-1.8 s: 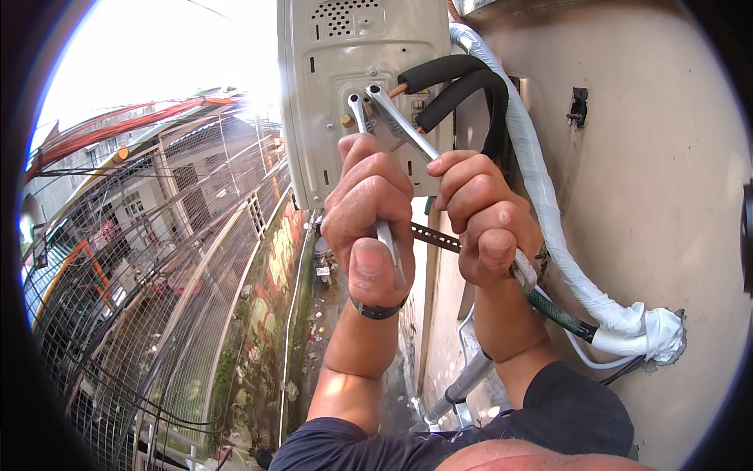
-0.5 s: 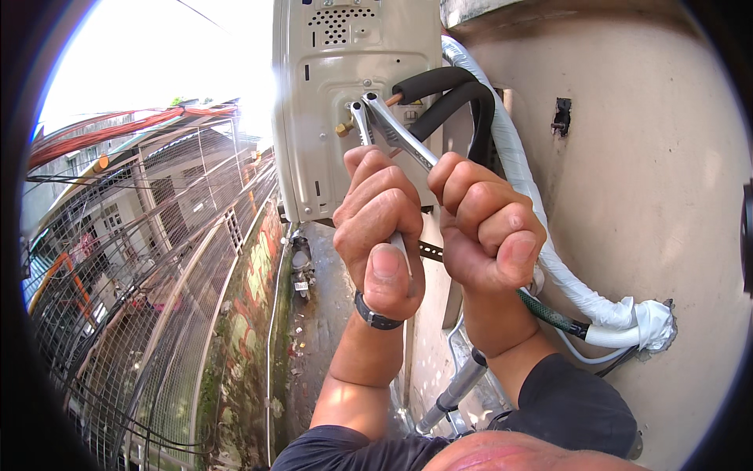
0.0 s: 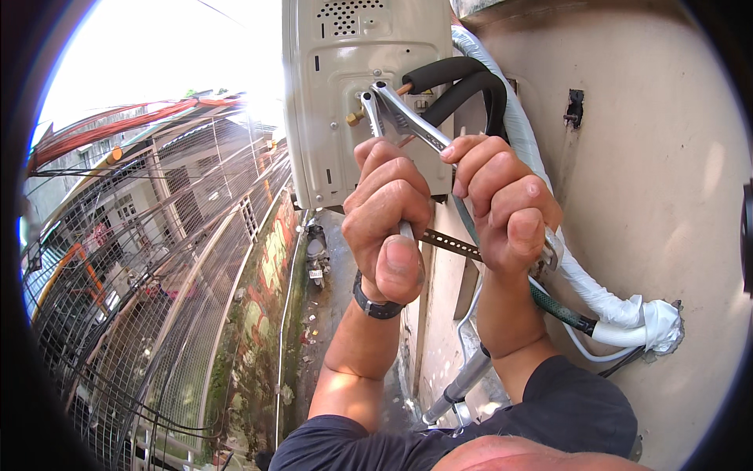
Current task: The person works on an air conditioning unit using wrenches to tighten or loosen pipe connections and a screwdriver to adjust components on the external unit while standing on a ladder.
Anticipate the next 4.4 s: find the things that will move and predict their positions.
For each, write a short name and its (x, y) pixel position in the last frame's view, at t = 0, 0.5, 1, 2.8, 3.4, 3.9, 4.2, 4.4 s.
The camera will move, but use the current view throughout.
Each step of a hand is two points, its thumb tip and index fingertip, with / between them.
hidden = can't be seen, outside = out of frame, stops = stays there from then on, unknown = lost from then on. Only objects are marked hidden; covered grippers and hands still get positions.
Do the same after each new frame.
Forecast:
large adjustable wrench: (454, 155) (474, 162) (448, 163) (404, 110) (419, 130) (410, 99) (409, 90) (409, 90)
left hand: (406, 248)/(409, 223) (389, 260)/(407, 222) (399, 264)/(408, 225) (417, 237)/(416, 221) (414, 243)/(414, 227) (415, 240)/(418, 225) (414, 242)/(416, 227) (426, 241)/(421, 226)
right hand: (530, 217)/(495, 219) (523, 255)/(529, 192) (556, 297)/(474, 259) (567, 26)/(498, 82) (588, 112)/(507, 126) outside/(516, 70) outside/(489, 47) outside/(499, 45)

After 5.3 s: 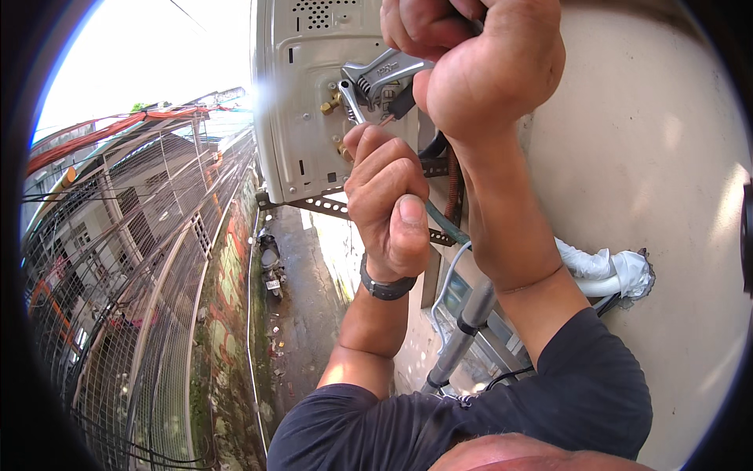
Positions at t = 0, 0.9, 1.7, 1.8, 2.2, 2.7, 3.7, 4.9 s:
large adjustable wrench: (414, 59) (401, 65) (403, 65) (404, 72) (424, 80) (424, 83) (444, 72) (409, 53)
right hand: outside/(464, 27) outside outside/(479, 14) outside/(487, 30) (570, 11)/(533, 63) (567, 11)/(500, 59) outside/(513, 37) outside/(463, 16)

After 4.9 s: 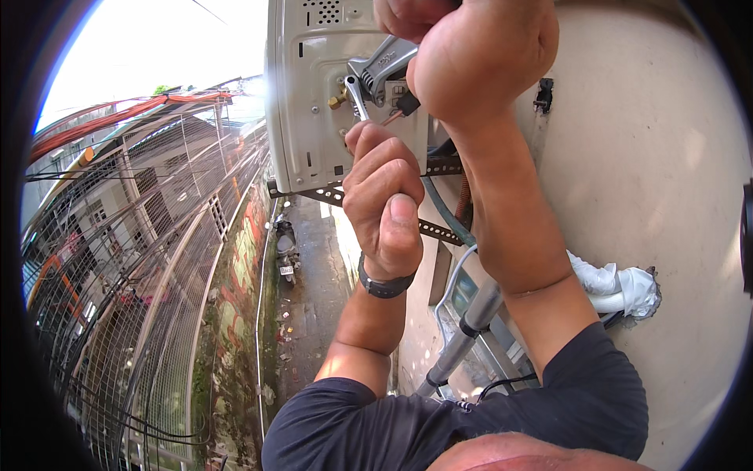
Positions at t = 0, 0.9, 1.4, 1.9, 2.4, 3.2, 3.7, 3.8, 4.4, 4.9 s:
small adjustable wrench: (371, 146) (376, 142) (377, 153) (321, 166) (349, 222) (284, 217) (317, 185) (303, 174) (315, 163) (313, 100)
large adjustable wrench: (402, 47) (410, 41) (431, 67) (465, 59) (451, 55) (391, 218) (385, 242) (378, 236) (414, 250) (448, 259)
left hand: (411, 203)/(403, 197) (409, 200)/(401, 196) (390, 164)/(392, 152) (332, 148)/(321, 119) (362, 214)/(369, 207) (324, 188)/(296, 164) (354, 170)/(341, 157) (338, 147)/(331, 138) (365, 154)/(335, 134) (354, 86)/(326, 64)
right hand: outside/(459, 9) outside outside outside/(507, 14) outside/(539, 22) (466, 237)/(452, 223) (371, 208)/(355, 202) (367, 197)/(350, 192) (400, 213)/(389, 201) (442, 226)/(430, 222)

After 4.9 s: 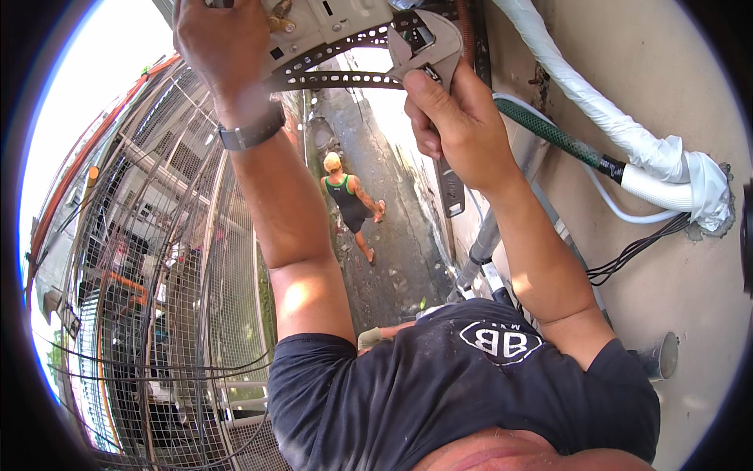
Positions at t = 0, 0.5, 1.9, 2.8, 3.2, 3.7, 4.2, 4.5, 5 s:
small adjustable wrench: (221, 5) (186, 19) (558, 276) (569, 295) (570, 294) (568, 285) (565, 282) (571, 285) (567, 296)
large adjustable wrench: (439, 118) (446, 134) (573, 416) (413, 393) (425, 404) (429, 407) (429, 404) hidden hidden
blue T-handle hex key: hidden hidden hidden (453, 427) (453, 427) (453, 427) (423, 422) (418, 417) (431, 419)
left hand: outside outside/(199, 3) (564, 298)/(553, 290) (582, 308)/(591, 299) (585, 310)/(592, 293) (586, 299)/(593, 282) (586, 297)/(589, 277) (590, 303)/(596, 282) (576, 309)/(588, 296)
right hand: (413, 75)/(405, 74) (424, 93)/(412, 82) (566, 430)/(563, 414) (420, 392)/(420, 391) (428, 405)/(430, 402) (427, 404)/(431, 405) (424, 393)/(420, 392) (415, 404)/(409, 398) (427, 406)/(427, 400)

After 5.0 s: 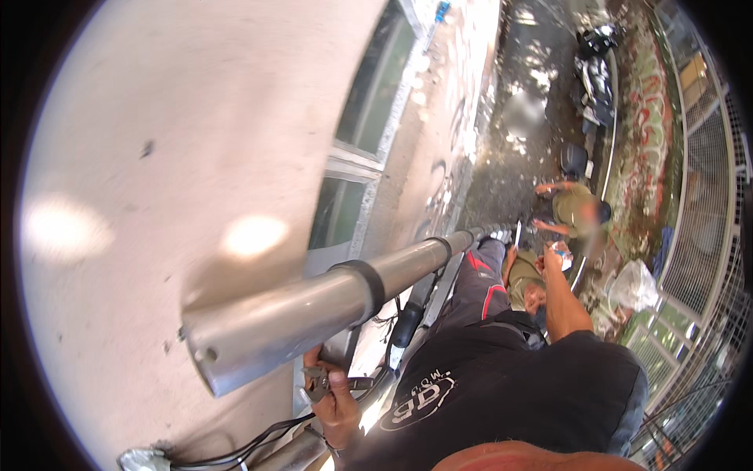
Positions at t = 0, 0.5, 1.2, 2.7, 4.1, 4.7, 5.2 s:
small adjustable wrench: (335, 383) (335, 348) outside hidden hidden hidden hidden
left hand: (334, 368)/(315, 343) (347, 359)/(342, 332) unknown

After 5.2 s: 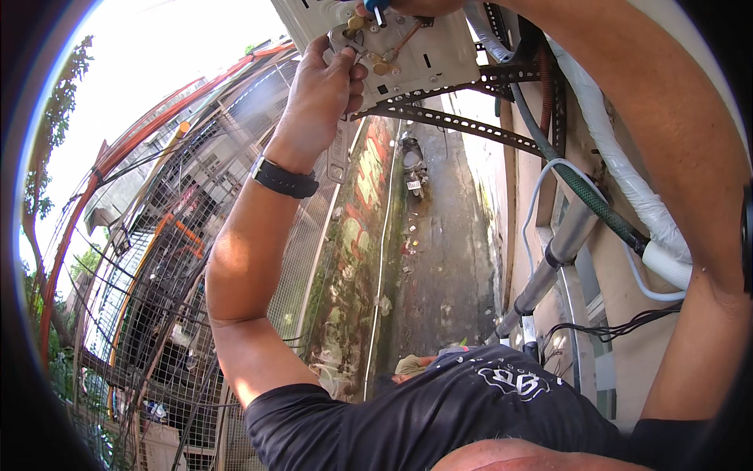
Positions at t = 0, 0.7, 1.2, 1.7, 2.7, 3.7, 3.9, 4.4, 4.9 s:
small adjustable wrench: (341, 106) (308, 92) (283, 109) (329, 65) (335, 67) (332, 65) (327, 67) (326, 65) (337, 67)
blue T-handle hex key: (376, 6) outside outside (363, 23) (362, 45) (352, 35) (352, 41) (371, 39) (365, 52)
left hand: (355, 49)/(350, 39) (350, 44)/(341, 54) (308, 61)/(317, 70) (349, 24)/(347, 23) (348, 44)/(351, 39) (350, 39)/(341, 30) (338, 44)/(330, 32) (339, 43)/(338, 35) (349, 47)/(350, 42)
right hand: (374, 4)/outside outside outside (372, 3)/outside (359, 26)/(339, 15) (350, 15)/(340, 6) (355, 20)/(343, 13) (354, 25)/(336, 18) (363, 35)/(347, 26)

